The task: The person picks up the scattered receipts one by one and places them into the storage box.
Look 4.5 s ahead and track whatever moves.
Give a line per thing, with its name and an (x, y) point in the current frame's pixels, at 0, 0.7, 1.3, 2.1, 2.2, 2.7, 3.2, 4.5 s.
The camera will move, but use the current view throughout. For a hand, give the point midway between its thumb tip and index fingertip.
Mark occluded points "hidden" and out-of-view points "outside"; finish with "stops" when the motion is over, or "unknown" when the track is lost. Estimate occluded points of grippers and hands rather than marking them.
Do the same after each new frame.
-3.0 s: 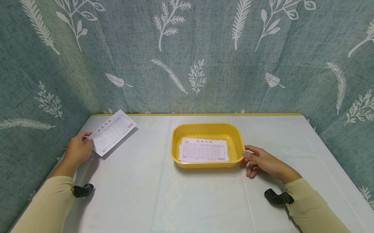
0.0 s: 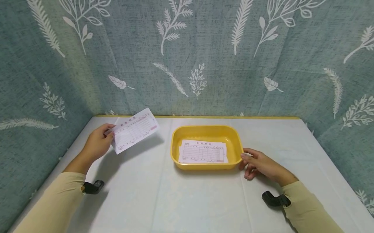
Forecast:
white paper receipts with pink print: (134, 131) (150, 129) (173, 130) (190, 133) (191, 134) (200, 134) (198, 137) (203, 147)
left hand: (111, 129) (127, 127) (149, 126) (167, 127) (169, 127) (178, 127) (178, 130) (184, 137)

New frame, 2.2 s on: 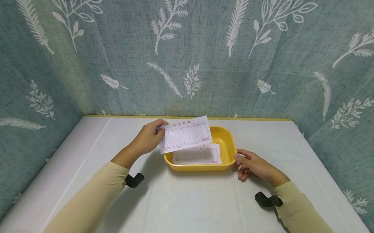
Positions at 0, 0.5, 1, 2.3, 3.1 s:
white paper receipts with pink print: (185, 135) (195, 135) (193, 138) (197, 148) (195, 148)
left hand: (163, 128) (172, 128) (172, 131) (178, 138) (178, 138)

